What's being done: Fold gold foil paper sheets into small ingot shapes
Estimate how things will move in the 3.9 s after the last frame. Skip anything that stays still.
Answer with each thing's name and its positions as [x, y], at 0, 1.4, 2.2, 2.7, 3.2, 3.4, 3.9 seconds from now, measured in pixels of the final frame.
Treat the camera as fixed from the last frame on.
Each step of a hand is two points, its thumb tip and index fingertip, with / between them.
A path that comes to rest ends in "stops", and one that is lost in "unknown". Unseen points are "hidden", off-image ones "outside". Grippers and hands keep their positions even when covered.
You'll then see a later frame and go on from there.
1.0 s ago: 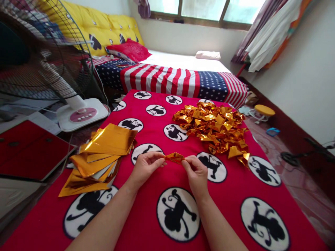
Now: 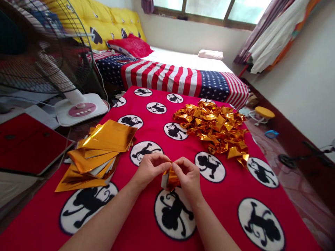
folded gold foil paper piece: [171, 178] [167, 184] [167, 186] [168, 186] [168, 185] stops
left hand: [171, 164]/[171, 164] [171, 168]/[170, 169] [170, 169]/[170, 171] [171, 167]/[171, 170] [172, 168]/[171, 168] [172, 166]/[172, 165] [171, 166]/[172, 165]

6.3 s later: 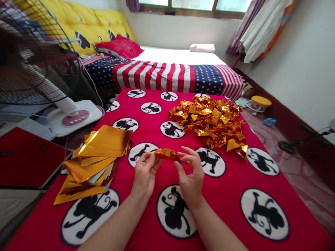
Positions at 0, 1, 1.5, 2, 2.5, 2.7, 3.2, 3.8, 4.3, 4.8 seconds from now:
folded gold foil paper piece: [168, 154] [170, 154] [171, 158] [171, 157] [172, 162] [169, 160] [169, 159] [168, 157] [171, 165] [173, 165]
left hand: [156, 154]/[152, 155] [160, 156]/[154, 156] [167, 163]/[169, 157] [166, 163]/[168, 160] [165, 166]/[171, 166] [166, 162]/[168, 160] [165, 162]/[164, 149] [165, 162]/[163, 155] [162, 163]/[169, 159] [165, 165]/[171, 159]
right hand: [179, 162]/[181, 161] [180, 159]/[179, 159] [180, 160]/[179, 164] [182, 157]/[181, 158] [177, 164]/[180, 163] [175, 166]/[177, 164] [178, 163]/[176, 161] [178, 163]/[178, 154] [177, 166]/[178, 170] [179, 166]/[180, 169]

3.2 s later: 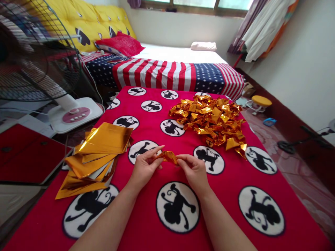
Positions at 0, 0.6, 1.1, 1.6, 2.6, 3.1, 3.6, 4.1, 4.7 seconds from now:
folded gold foil paper piece: [169, 156] [168, 155] [171, 162] [173, 163] [175, 166] [171, 161] [168, 157] [168, 154] [170, 157]
left hand: [165, 159]/[164, 146] [165, 159]/[163, 152] [162, 160]/[169, 156] [165, 162]/[171, 156] [167, 165]/[168, 172] [165, 163]/[168, 170] [166, 160]/[162, 143] [165, 158]/[163, 147] [165, 159]/[164, 154]
right hand: [178, 160]/[176, 159] [178, 160]/[178, 152] [177, 163]/[178, 167] [179, 164]/[180, 166] [181, 163]/[182, 164] [178, 161]/[179, 162] [177, 161]/[173, 161] [177, 163]/[177, 156] [179, 159]/[183, 156]

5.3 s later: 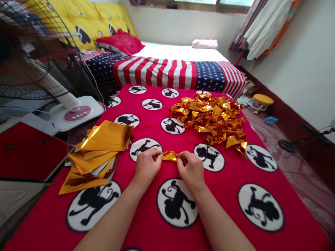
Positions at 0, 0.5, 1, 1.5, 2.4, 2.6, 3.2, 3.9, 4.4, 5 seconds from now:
left hand: [161, 155]/[164, 155] [161, 154]/[163, 153] [162, 154]/[163, 156] [163, 153]/[163, 153] [161, 155]/[163, 154] [161, 155]/[162, 153] [162, 155]/[167, 152] [162, 155]/[167, 151] [169, 154]/[166, 152] [163, 152]/[161, 153]
right hand: [181, 159]/[178, 159] [179, 160]/[179, 160] [180, 159]/[178, 160] [180, 158]/[177, 159] [182, 159]/[177, 159] [183, 159]/[178, 159] [183, 160]/[174, 152] [183, 163]/[175, 152] [178, 157]/[175, 150] [160, 147]/[167, 130]

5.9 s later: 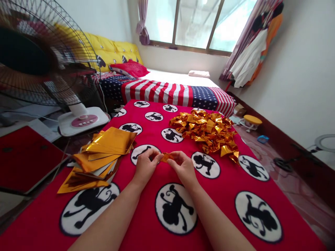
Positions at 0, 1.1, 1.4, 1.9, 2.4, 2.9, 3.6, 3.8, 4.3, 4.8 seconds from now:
left hand: [162, 154]/[159, 158] [163, 157]/[160, 158] [161, 152]/[155, 152] [164, 158]/[166, 149] [162, 157]/[164, 155] [163, 157]/[165, 156] [166, 158]/[167, 159] [165, 157]/[165, 158] [161, 154]/[161, 152] [160, 158]/[162, 152]
right hand: [169, 159]/[170, 156] [174, 157]/[177, 160] [174, 157]/[179, 159] [177, 155]/[179, 156] [176, 157]/[176, 159] [175, 158]/[176, 159] [170, 159]/[168, 163] [171, 158]/[170, 162] [174, 157]/[172, 156] [172, 158]/[171, 156]

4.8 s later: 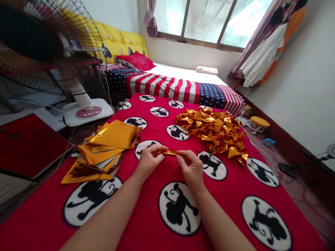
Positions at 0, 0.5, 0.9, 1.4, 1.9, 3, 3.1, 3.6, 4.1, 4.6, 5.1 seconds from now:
folded gold foil paper piece: [171, 153] [172, 153] [174, 155] [174, 155] [175, 156] [175, 156] [175, 155] [177, 157] [176, 157] [177, 158] [178, 159]
left hand: [165, 155]/[168, 149] [167, 153]/[168, 150] [168, 151]/[164, 158] [170, 150]/[166, 161] [170, 149]/[166, 159] [170, 147]/[169, 161] [170, 147]/[168, 160] [171, 151]/[170, 160] [170, 150]/[169, 160] [171, 151]/[169, 161] [172, 152]/[169, 162]
right hand: [178, 156]/[176, 154] [180, 152]/[178, 155] [180, 155]/[178, 157] [181, 151]/[178, 155] [184, 153]/[179, 156] [184, 153]/[179, 156] [185, 153]/[179, 154] [185, 153]/[180, 157] [185, 153]/[179, 157] [186, 153]/[185, 151] [188, 153]/[189, 152]

